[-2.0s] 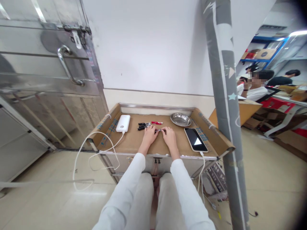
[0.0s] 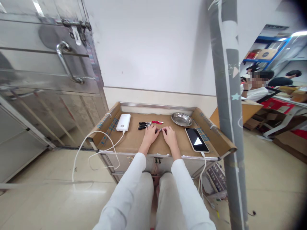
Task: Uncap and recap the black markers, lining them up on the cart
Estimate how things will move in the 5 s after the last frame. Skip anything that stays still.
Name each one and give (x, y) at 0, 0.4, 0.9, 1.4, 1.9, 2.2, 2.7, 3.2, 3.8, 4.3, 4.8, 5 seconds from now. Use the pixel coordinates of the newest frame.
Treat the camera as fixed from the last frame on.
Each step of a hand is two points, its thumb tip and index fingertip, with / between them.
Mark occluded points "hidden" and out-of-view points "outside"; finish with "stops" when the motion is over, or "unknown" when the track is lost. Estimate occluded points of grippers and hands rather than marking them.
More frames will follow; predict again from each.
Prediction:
black marker pen: (160, 130) (160, 130) (160, 130) (160, 129) (158, 127) (155, 127) (149, 128) (144, 129) (144, 129) (144, 129) (145, 126) (145, 126)
left hand: (159, 131)/(158, 131) (159, 131)/(158, 131) (159, 131)/(158, 131) (159, 130)/(159, 130) (158, 128)/(158, 128) (147, 127)/(147, 126) (146, 128)/(146, 126) (157, 131)/(159, 132) (157, 131)/(159, 132) (157, 131)/(159, 132) (148, 129)/(148, 127) (149, 129)/(148, 128)
right hand: (164, 130)/(162, 130) (164, 130)/(162, 130) (164, 130)/(162, 130) (166, 129)/(162, 129) (163, 130)/(160, 123) (164, 131)/(160, 127) (164, 132)/(159, 131) stops

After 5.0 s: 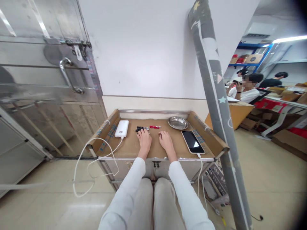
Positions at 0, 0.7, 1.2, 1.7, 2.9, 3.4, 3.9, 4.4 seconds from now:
black marker pen: (143, 132) (152, 133) (148, 133) (150, 133) (155, 134) stops
left hand: (147, 134)/(146, 133) (151, 134)/(151, 133) (148, 133)/(146, 132) (148, 133)/(148, 133) (151, 134)/(152, 135) stops

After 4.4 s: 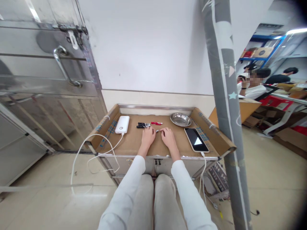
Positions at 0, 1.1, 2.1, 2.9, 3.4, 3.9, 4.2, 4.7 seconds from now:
black marker pen: (157, 130) (158, 130) (158, 129) (158, 128) (154, 126) (153, 126) (156, 126) (159, 128)
left hand: (154, 131)/(154, 131) (154, 131)/(154, 132) (158, 129)/(157, 128) (154, 126)/(154, 123) (150, 126)/(151, 123) (150, 127)/(152, 125) (153, 127)/(156, 126) (156, 131)/(159, 129)

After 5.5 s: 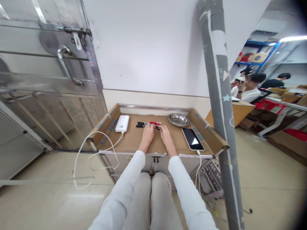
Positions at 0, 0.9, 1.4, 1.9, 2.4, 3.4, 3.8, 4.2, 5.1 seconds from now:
left hand: (153, 129)/(155, 129) (153, 130)/(156, 130) (150, 129)/(152, 129) (151, 129)/(152, 129) (147, 128)/(147, 127) (146, 129)/(145, 127) (146, 129)/(145, 127) (148, 129)/(147, 127) (152, 130)/(153, 130)

